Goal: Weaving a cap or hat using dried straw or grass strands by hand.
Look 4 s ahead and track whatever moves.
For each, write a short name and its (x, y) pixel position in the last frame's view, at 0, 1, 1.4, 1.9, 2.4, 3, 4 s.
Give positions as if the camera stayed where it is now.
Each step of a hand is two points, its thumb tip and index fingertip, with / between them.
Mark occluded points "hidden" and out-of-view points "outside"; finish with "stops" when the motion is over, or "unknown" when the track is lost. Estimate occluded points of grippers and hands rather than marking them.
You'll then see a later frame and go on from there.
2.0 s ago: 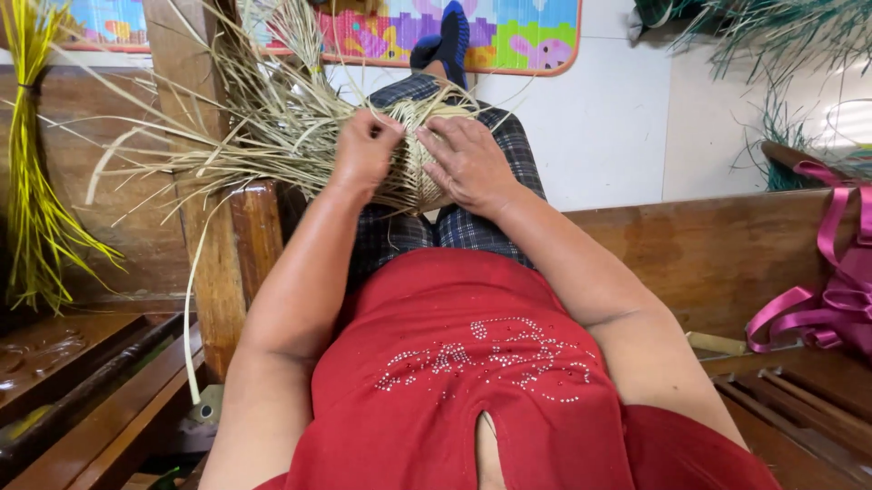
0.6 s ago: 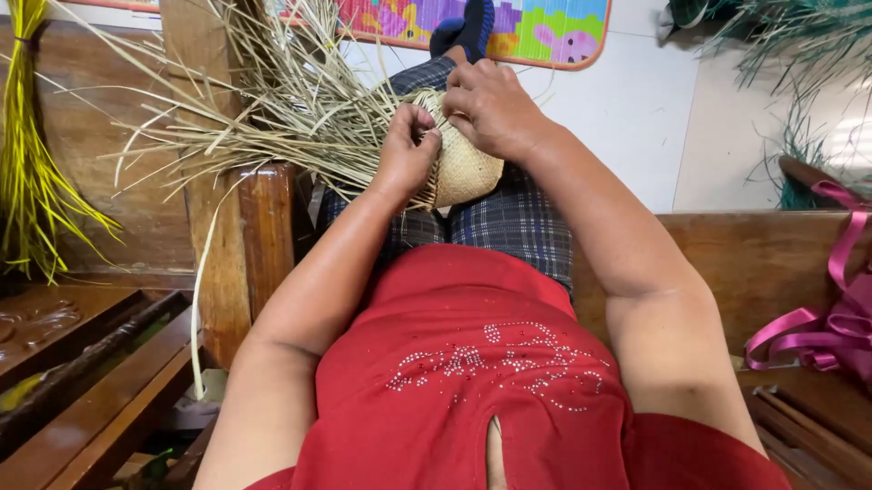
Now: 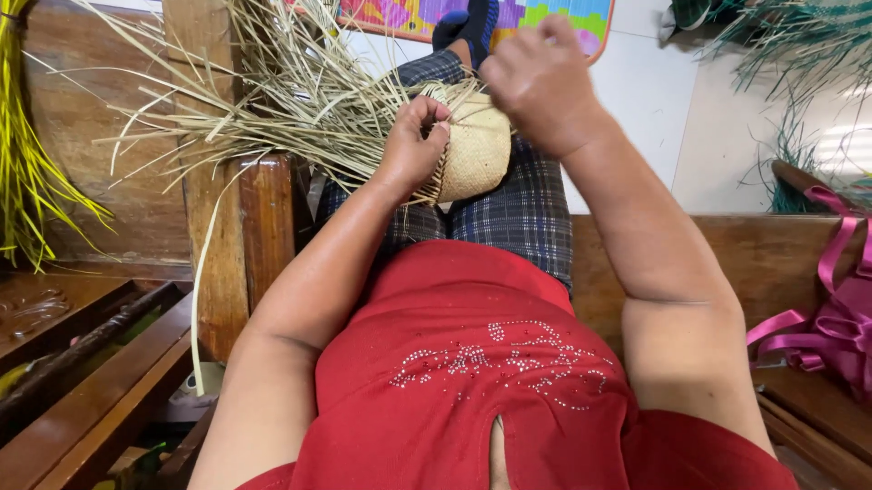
left hand: (444, 127)/(446, 121) (442, 128)/(445, 126) (444, 127)/(444, 123) (446, 124)/(444, 122) (445, 125)/(443, 117) (437, 119)/(423, 114) (442, 115)/(436, 116)
right hand: (507, 63)/(503, 75) (461, 125)/(455, 118) (468, 117)/(466, 114) (453, 118)/(461, 121) (469, 122)/(468, 127) (420, 89)/(425, 96) (465, 109)/(465, 117)

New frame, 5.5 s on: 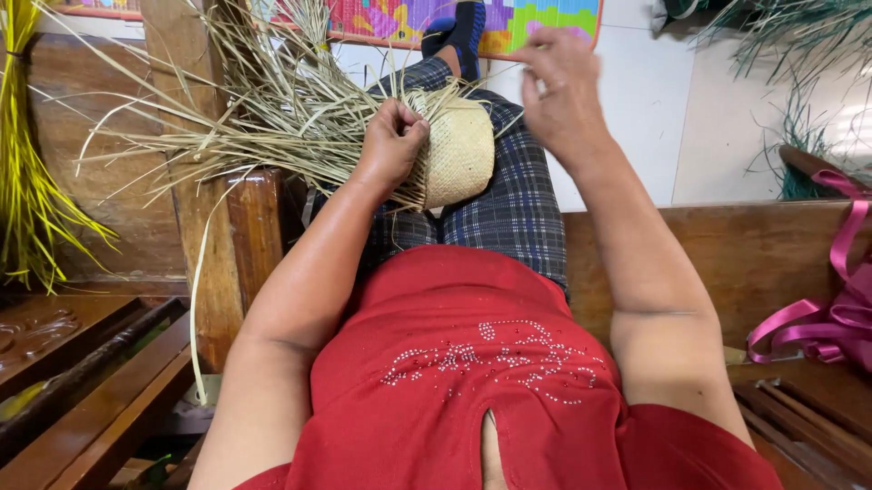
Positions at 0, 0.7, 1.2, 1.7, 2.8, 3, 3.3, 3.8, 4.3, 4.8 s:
left hand: (424, 123)/(412, 126) (427, 121)/(414, 126) (428, 122)/(416, 125) (428, 118)/(415, 123) (428, 123)/(427, 124) (430, 122)/(429, 124) (429, 123)/(430, 122) (426, 116)/(422, 122) stops
right hand: (531, 71)/(512, 60) (447, 111)/(451, 112) (437, 111)/(440, 115) (438, 101)/(454, 113) (438, 117)/(458, 124) (447, 103)/(467, 114) (445, 127)/(448, 126) (436, 95)/(438, 102) (431, 76)/(427, 80) (437, 120)/(443, 122)

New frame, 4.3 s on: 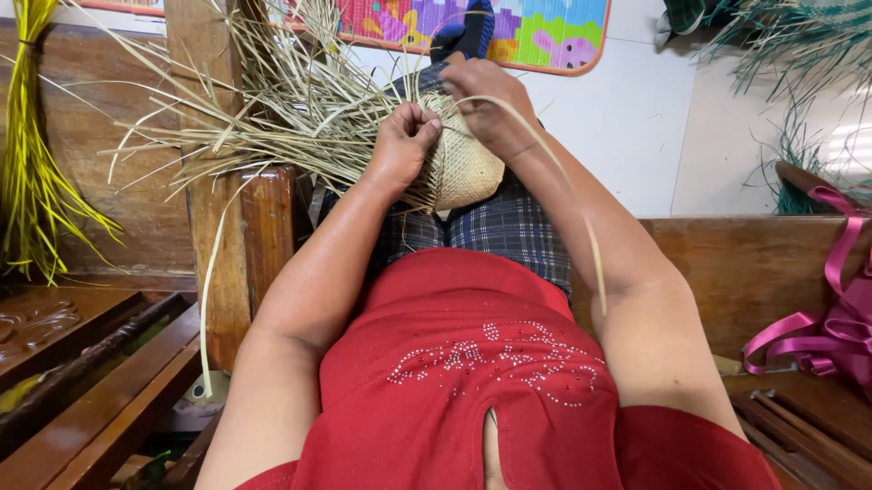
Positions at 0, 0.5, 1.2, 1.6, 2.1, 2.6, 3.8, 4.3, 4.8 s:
left hand: (439, 122)/(434, 124) (438, 121)/(430, 124) (439, 122)/(427, 125) (437, 121)/(427, 124) (325, 56)/(324, 60) (440, 125)/(446, 103) (433, 125)/(430, 115) stops
right hand: (445, 80)/(441, 85) (449, 124)/(454, 126) (668, 87)/(661, 82) (493, 118)/(488, 89) (443, 164)/(444, 118) (448, 156)/(447, 119) (453, 116)/(450, 111) (456, 112)/(460, 113) (466, 120)/(471, 121)

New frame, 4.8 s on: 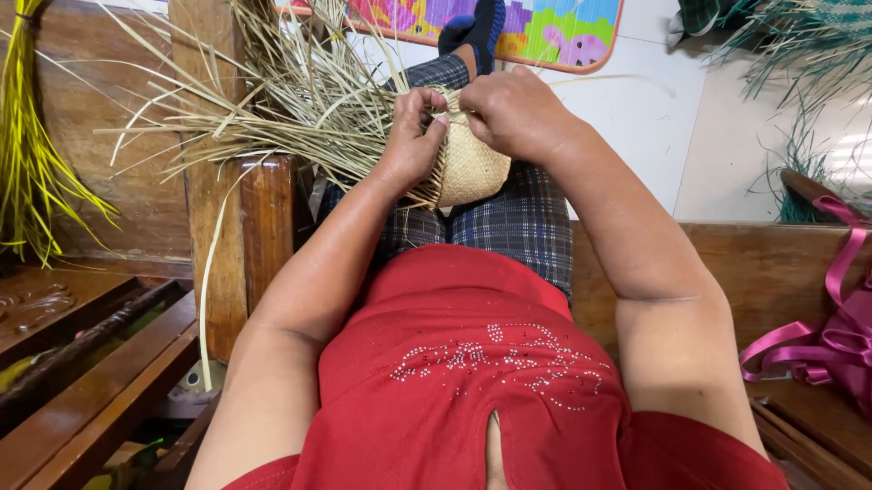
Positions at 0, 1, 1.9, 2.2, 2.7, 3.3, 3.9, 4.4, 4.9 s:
right hand: (474, 118)/(479, 120) (561, 64)/(559, 73) (468, 109)/(470, 113) (469, 119)/(464, 118) (443, 82)/(448, 90) (454, 111)/(451, 110) (602, 77)/(598, 74) (691, 98)/(698, 81) (462, 102)/(460, 96)

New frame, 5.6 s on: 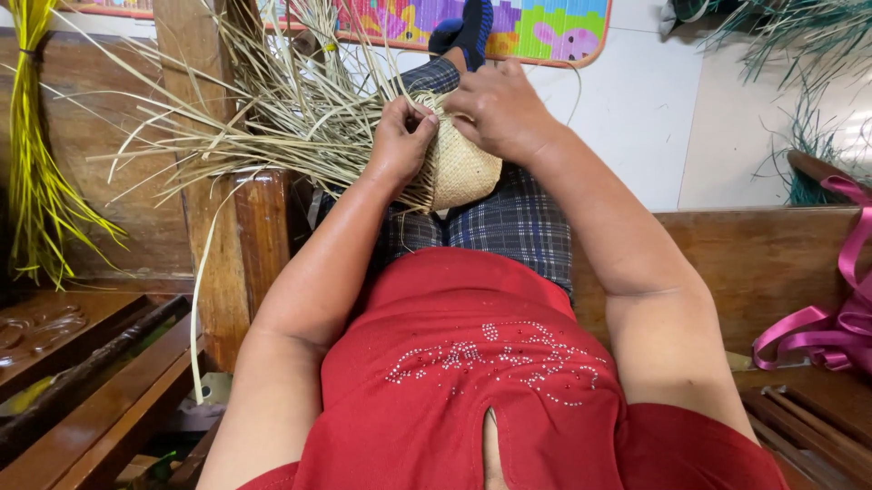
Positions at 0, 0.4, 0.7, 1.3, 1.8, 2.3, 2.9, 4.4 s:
left hand: (433, 116)/(428, 119) (432, 117)/(427, 121) (433, 116)/(428, 119) (430, 112)/(423, 117) (440, 106)/(438, 95) (431, 114)/(434, 113) stops
right hand: (452, 122)/(451, 116) (444, 123)/(444, 111) (442, 112)/(454, 120) (437, 109)/(446, 115) (447, 114)/(441, 119) (469, 81)/(477, 83) (483, 94)/(469, 84) (449, 107)/(458, 109)

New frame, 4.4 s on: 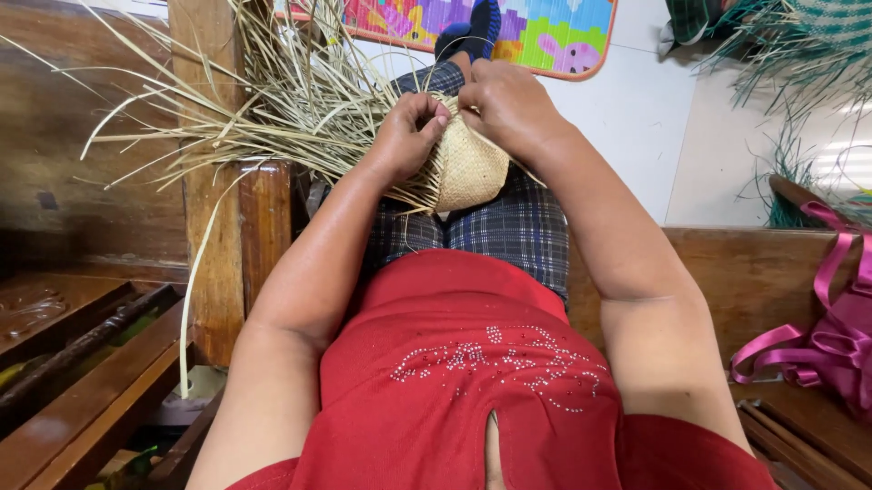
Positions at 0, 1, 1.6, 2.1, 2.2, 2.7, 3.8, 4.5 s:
left hand: (445, 117)/(443, 121) (447, 117)/(441, 121) (448, 117)/(443, 116) (443, 118)/(440, 115) (442, 118)/(440, 115) (443, 115)/(436, 117) (442, 113)/(437, 115) (410, 82)/(394, 55)
right hand: (461, 111)/(470, 113) (471, 75)/(471, 80) (479, 109)/(483, 120) (618, 116)/(613, 119) (628, 127)/(621, 130) (452, 117)/(449, 106) (465, 113)/(465, 119) (474, 118)/(473, 122)

